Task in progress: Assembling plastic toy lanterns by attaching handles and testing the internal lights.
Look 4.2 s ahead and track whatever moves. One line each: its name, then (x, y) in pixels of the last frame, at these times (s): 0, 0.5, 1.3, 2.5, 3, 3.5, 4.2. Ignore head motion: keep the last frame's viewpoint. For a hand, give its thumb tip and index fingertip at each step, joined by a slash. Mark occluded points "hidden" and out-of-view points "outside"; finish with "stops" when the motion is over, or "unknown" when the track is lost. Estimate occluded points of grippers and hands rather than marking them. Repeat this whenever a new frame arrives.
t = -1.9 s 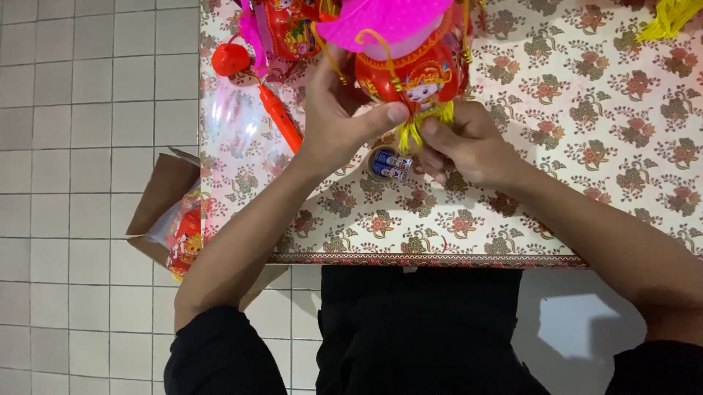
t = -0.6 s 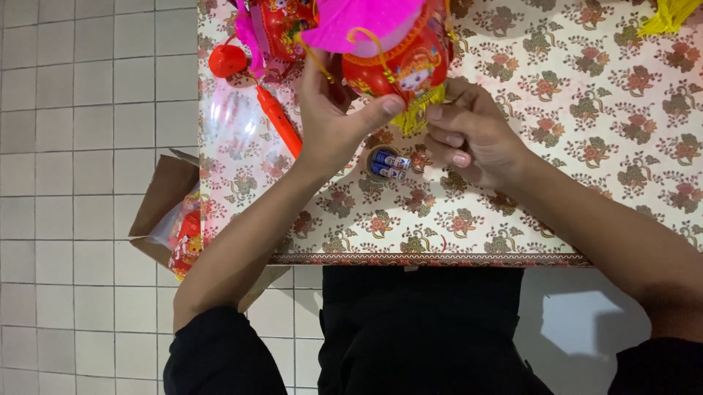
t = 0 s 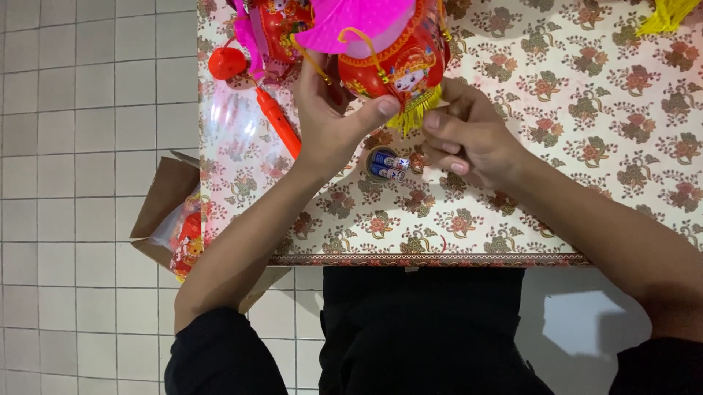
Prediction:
red toy lantern with pink roof: (387, 49) (360, 43) (410, 74) (364, 70) (390, 64) (401, 61) (389, 58)
left hand: (393, 98)/(355, 32) (355, 88)/(320, 14) (419, 133)/(363, 43) (315, 98)/(341, 46) (367, 108)/(360, 49) (395, 107)/(368, 28) (381, 97)/(356, 23)
right hand: (422, 123)/(408, 103) (414, 113)/(408, 126) (392, 135)/(394, 141) (412, 140)/(425, 157) (453, 104)/(448, 96) (457, 101)/(457, 98) (445, 116)/(447, 124)

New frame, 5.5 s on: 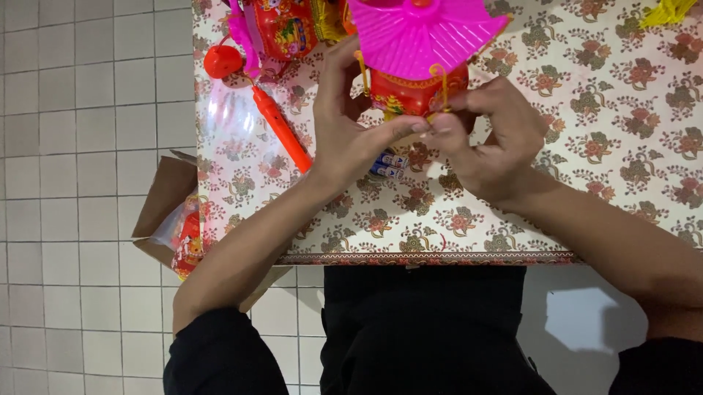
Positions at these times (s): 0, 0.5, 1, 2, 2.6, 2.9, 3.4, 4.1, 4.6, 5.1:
red toy lantern with pink roof: (417, 64) (405, 56) (390, 48) (347, 79) (341, 98) (330, 97) (313, 95) (369, 117) (331, 98) (340, 101)
orange lantern handle tube: hidden hidden hidden hidden (423, 106) (422, 103) (411, 98) (450, 163) (425, 126) (430, 130)
left hand: (425, 123)/(366, 36) (416, 113)/(349, 28) (398, 94)/(345, 28) (287, 100)/(297, 59) (294, 113)/(298, 74) (279, 144)/(278, 114) (300, 129)/(291, 91) (315, 114)/(290, 76) (308, 110)/(291, 67) (286, 145)/(279, 110)
right hand: (442, 118)/(451, 109) (448, 119)/(441, 122) (421, 130)/(417, 128) (437, 128)/(431, 132) (429, 134)/(425, 115) (417, 147)/(415, 147) (412, 178)/(405, 167) (440, 97)/(425, 101) (438, 77)/(429, 85) (427, 91)/(424, 83)

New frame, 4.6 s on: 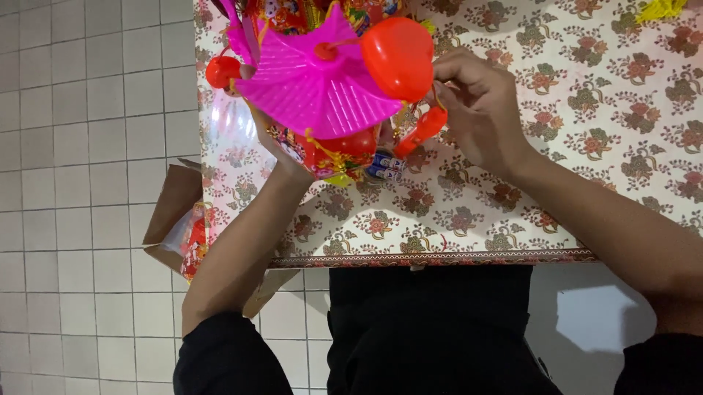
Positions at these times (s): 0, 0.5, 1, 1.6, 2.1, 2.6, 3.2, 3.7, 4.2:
red toy lantern with pink roof: (327, 108) (337, 109) (336, 111) (317, 102) (340, 81) (406, 76) (421, 54) (477, 40) (457, 65)
orange lantern handle tube: (421, 132) (425, 136) (421, 144) (421, 127) (412, 95) hidden hidden (416, 65) (388, 57)
left hand: (306, 120)/(288, 78) (287, 154)/(279, 119) (289, 166)/(291, 128) (287, 99)/(308, 52) (275, 79)/(316, 35) (390, 117)/(371, 43) (393, 93)/(378, 75) (399, 109)/(395, 100) (394, 106)/(403, 110)
right hand: (431, 83)/(423, 92) (420, 98)/(417, 90) (433, 104)/(405, 102) (432, 76)/(421, 105) (466, 62)/(476, 37) (414, 131)/(441, 30) (445, 98)/(462, 12) (553, 70)/(515, 24) (547, 79)/(506, 55)

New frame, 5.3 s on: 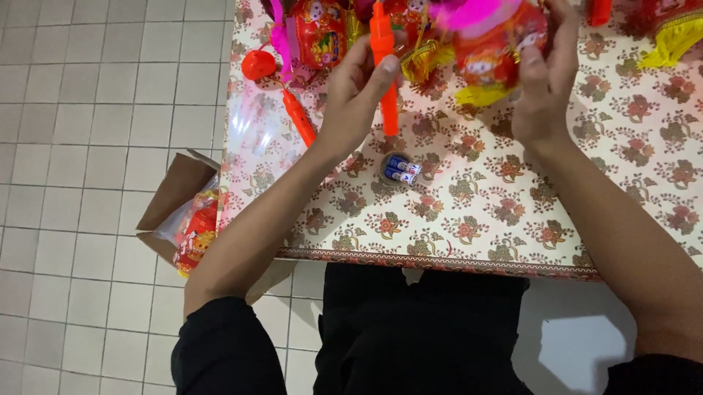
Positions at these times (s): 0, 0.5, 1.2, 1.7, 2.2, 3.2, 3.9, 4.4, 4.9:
red toy lantern with pink roof: (494, 38) (467, 48) (438, 71) stops
orange lantern handle tube: (387, 79) (407, 98) (437, 103) (442, 120) (449, 109) (450, 111) (450, 111) (443, 109) (438, 107)
left hand: (392, 60)/(405, 38) (400, 77)/(421, 52) (424, 102)/(435, 74) (428, 98)/(450, 84) (423, 98)/(428, 75) (422, 99)/(415, 92) (424, 99)/(406, 110) (421, 98)/(402, 117) (415, 95)/(402, 110)
right hand: (523, 47)/outside (477, 77)/(495, 34) (439, 122)/(440, 121) (431, 128)/(453, 127) (438, 120)/(464, 107) (432, 120)/(451, 95) (440, 114)/(456, 100) (426, 114)/(443, 96) (443, 126)/(441, 88)

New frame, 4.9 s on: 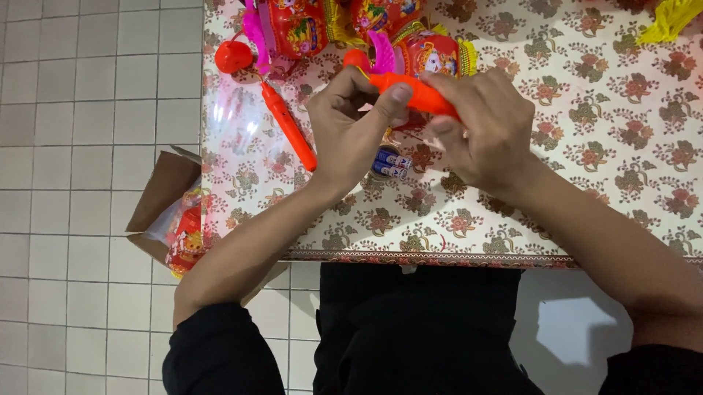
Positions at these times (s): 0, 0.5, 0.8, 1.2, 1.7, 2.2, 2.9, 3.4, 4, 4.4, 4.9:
orange lantern handle tube: (428, 98) (472, 96) (464, 115) (460, 110) (491, 87) (449, 98) (443, 95) (448, 99) (435, 91) (432, 88) (436, 94)
left hand: (402, 87)/(389, 102) (379, 72)/(379, 86) (387, 77)/(391, 82) (401, 85)/(405, 74) (404, 84)/(416, 74) (406, 89)/(417, 67) (412, 96)/(414, 86) (413, 97)/(416, 73) (409, 87)/(413, 59) stops
right hand: (435, 118)/(431, 76) (467, 98)/(504, 94) (462, 118)/(489, 145) (462, 140)/(486, 112) (503, 84)/(558, 67) (438, 100)/(452, 92) (440, 99)/(436, 99) (443, 101)/(437, 85) (446, 93)/(428, 83) (450, 86)/(436, 81) (464, 84)/(439, 102)

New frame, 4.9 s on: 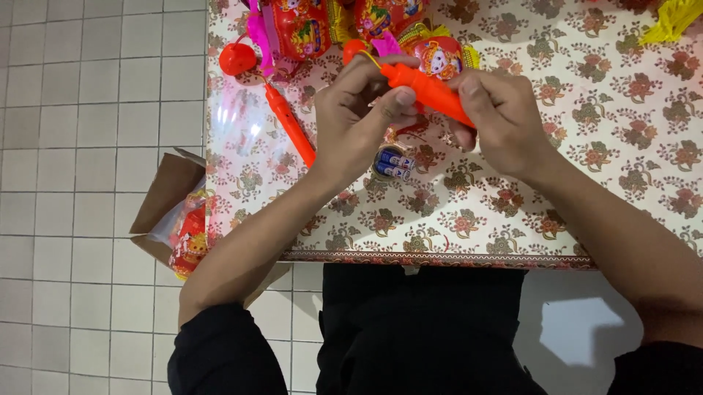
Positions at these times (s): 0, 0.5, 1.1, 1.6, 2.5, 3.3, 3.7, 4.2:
red toy lantern with pink roof: (433, 57) (433, 57) (433, 57) (433, 57) (407, 14) outside outside outside
orange lantern handle tube: (437, 95) (447, 115) (463, 146) (382, 145) (367, 69) (354, 30) (368, 23) outside
left hand: (407, 89)/(412, 64) (416, 102)/(427, 76) (425, 141)/(443, 115) (372, 104)/(399, 104) (379, 63)/outside (353, 8)/outside outside outside
right hand: (465, 85)/(441, 103) (454, 92)/(438, 133) (461, 127)/(459, 172) (444, 104)/(452, 31) (406, 69)/outside (366, 14)/outside outside outside

